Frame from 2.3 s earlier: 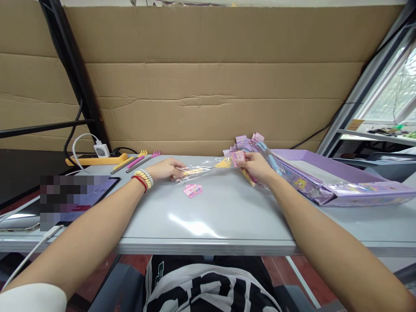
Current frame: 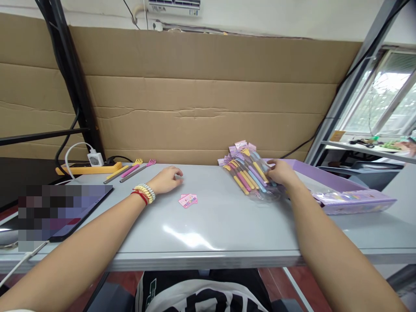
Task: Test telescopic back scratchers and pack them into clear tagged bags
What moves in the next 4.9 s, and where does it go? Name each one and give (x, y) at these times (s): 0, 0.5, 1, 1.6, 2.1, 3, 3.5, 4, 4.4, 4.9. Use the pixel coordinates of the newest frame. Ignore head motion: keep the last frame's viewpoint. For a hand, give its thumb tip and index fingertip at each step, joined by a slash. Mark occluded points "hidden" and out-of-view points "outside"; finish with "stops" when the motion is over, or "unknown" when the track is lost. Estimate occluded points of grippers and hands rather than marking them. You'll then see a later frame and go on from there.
yellow back scratcher in clear tagged bag: (259, 163) (254, 167) (251, 170) (247, 166) (255, 168) stops
telescopic back scratcher with pink claw: (138, 170) (138, 170) (138, 170) (138, 170) (138, 170) (138, 170) (138, 170) (138, 170) (147, 170) (151, 172)
small pink label tag: (190, 202) (190, 202) (190, 202) (190, 202) (190, 202) (195, 196) (204, 184) stops
left hand: (183, 181)/(183, 178) (183, 184)/(184, 180) (183, 185)/(184, 182) (183, 186)/(184, 182) (183, 187)/(183, 184) (183, 187)/(183, 185) (166, 175)/(164, 172) (141, 174)/(134, 172) (140, 174)/(133, 171) (143, 178)/(139, 175)
right hand: (268, 175)/(265, 164) (248, 172)/(251, 163) (244, 174)/(250, 169) (242, 165)/(241, 159) (205, 189)/(202, 186) (193, 204)/(197, 195) (204, 188)/(207, 190) (205, 188)/(208, 190) (203, 186)/(205, 190) (205, 186)/(200, 184)

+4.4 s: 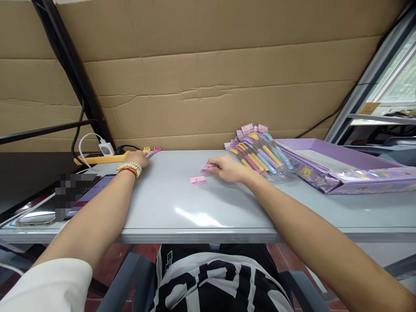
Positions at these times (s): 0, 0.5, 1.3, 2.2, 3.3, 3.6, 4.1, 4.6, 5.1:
telescopic back scratcher with pink claw: (151, 154) (154, 155) (158, 161) (210, 154) (214, 151) (213, 150) (215, 147) (222, 150) (227, 144)
pink handle grip: (139, 158) (139, 158) (139, 158) (139, 158) (170, 153) (178, 157) (181, 153) (188, 160) (199, 157)
small pink label tag: (209, 168) (210, 170) (204, 175) (200, 182) stops
left hand: (148, 160)/(141, 159) (151, 164)/(147, 162) (161, 165)/(155, 170) (200, 164)/(196, 168) (162, 159)/(167, 156) (172, 160)/(177, 159) (183, 156)/(185, 157) (191, 160)/(188, 169) (199, 159)/(197, 168)
right hand: (210, 169)/(212, 173) (211, 170)/(207, 168) (205, 174)/(214, 177) (208, 150)/(203, 159) (216, 141)/(213, 149) (221, 138)/(213, 147) (228, 140)/(220, 144) (231, 144)/(224, 146) (240, 130)/(233, 135)

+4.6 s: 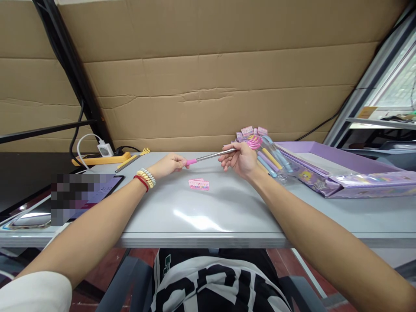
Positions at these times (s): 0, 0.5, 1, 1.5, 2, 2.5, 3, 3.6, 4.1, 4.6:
telescopic back scratcher with pink claw: (222, 153) (227, 147) (216, 160) (218, 165) (216, 168) (211, 160) (209, 164) (207, 162) (212, 161) (226, 139)
pink handle grip: (188, 162) (199, 160) (196, 161) (202, 166) (211, 168) (188, 162) (191, 165) (192, 161) hidden hidden
left hand: (191, 162)/(187, 171) (199, 161)/(197, 170) (196, 163)/(195, 167) (206, 167)/(196, 178) (209, 172)/(200, 179) (194, 163)/(189, 168) (196, 165)/(190, 172) (193, 161)/(189, 166) (199, 163)/(200, 166) (150, 144)/(154, 144)
right hand: (231, 146)/(224, 148) (240, 132)/(234, 138) (219, 167)/(218, 162) (223, 166)/(224, 167) (219, 170)/(219, 172) (220, 162)/(223, 163) (216, 165)/(216, 169) (213, 164)/(219, 173) (221, 158)/(224, 151) (313, 130)/(325, 127)

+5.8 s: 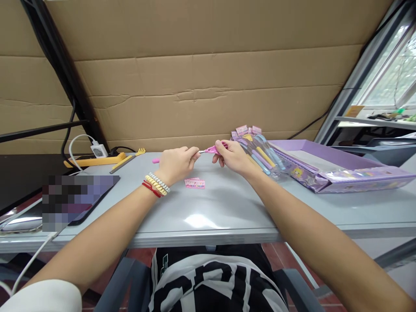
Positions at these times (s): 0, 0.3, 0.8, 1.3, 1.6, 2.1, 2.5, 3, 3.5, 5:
telescopic back scratcher with pink claw: (201, 152) (203, 135) (207, 132) (197, 145) (194, 149) (205, 134) (196, 144) (202, 152) (232, 152) (219, 164)
pink handle grip: (159, 160) (134, 144) (102, 136) (149, 146) (151, 149) (108, 137) (135, 146) (187, 155) (205, 161) (244, 182)
left hand: (197, 153)/(195, 155) (167, 141)/(167, 144) (136, 135)/(137, 137) (184, 144)/(183, 147) (194, 148)/(190, 153) (141, 136)/(141, 140) (171, 144)/(170, 147) (195, 155)/(191, 156) (204, 165)/(202, 167) unknown
right hand: (213, 139)/(211, 153) (253, 121)/(248, 133) (309, 124)/(299, 129) (223, 135)/(224, 147) (207, 143)/(207, 154) (295, 128)/(291, 130) (238, 137)/(237, 145) (217, 144)/(219, 151) (210, 158)/(205, 160) (216, 169)/(222, 171)

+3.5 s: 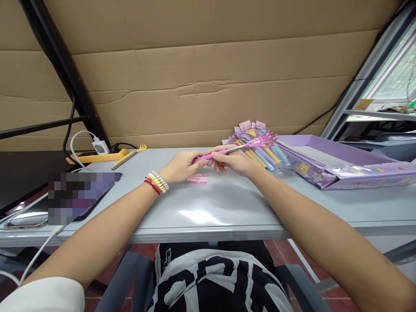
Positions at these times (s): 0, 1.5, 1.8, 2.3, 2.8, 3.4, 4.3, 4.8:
telescopic back scratcher with pink claw: (237, 148) (222, 160) (222, 160) (222, 161) (221, 162) (223, 169) stops
pink handle grip: (208, 157) (251, 178) (252, 179) (249, 181) (249, 181) (244, 186) (240, 185) (240, 185)
yellow back scratcher with loose yellow grip: (129, 157) hidden (157, 162) stops
small pink label tag: (198, 180) (198, 180) (198, 180) (200, 180) (199, 175) (196, 173) (198, 175) (185, 170)
right hand: (213, 154)/(208, 156) (219, 165)/(225, 168) (219, 166)/(225, 169) (218, 166)/(226, 169) (219, 168)/(228, 170) (219, 168)/(225, 173) (308, 151)/(315, 147) unknown

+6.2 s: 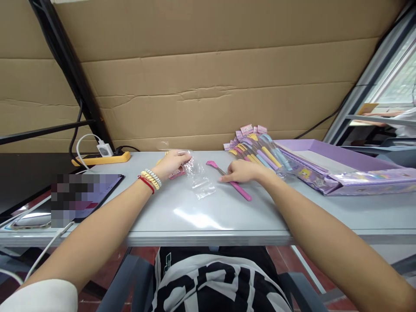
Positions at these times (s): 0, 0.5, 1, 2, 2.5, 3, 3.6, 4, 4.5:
telescopic back scratcher with pink claw: (224, 173) (224, 151) (208, 166) (219, 150) (217, 160) (218, 157) (213, 160) (208, 161) (197, 154)
pink handle grip: (240, 190) (239, 176) (219, 173) (225, 159) hidden hidden hidden hidden (208, 163)
clear plastic bag: (191, 172) (176, 204) (173, 213) (194, 157) (177, 143) (171, 141) (179, 144) (182, 145) (175, 142)
left hand: (194, 156)/(189, 164) (197, 186)/(192, 192) (197, 200)/(192, 204) (204, 164)/(202, 170) (187, 146)/(183, 150) (183, 146)/(182, 148) (193, 147)/(191, 149) (200, 150)/(199, 152) (196, 148)/(196, 150)
right hand: (218, 178)/(233, 181) (217, 156)/(219, 164) (211, 189)/(221, 176) (209, 158)/(221, 165) (214, 163)/(230, 169) (220, 162)/(224, 166) (215, 166)/(218, 169) (207, 170)/(214, 171) (206, 169)/(207, 167)

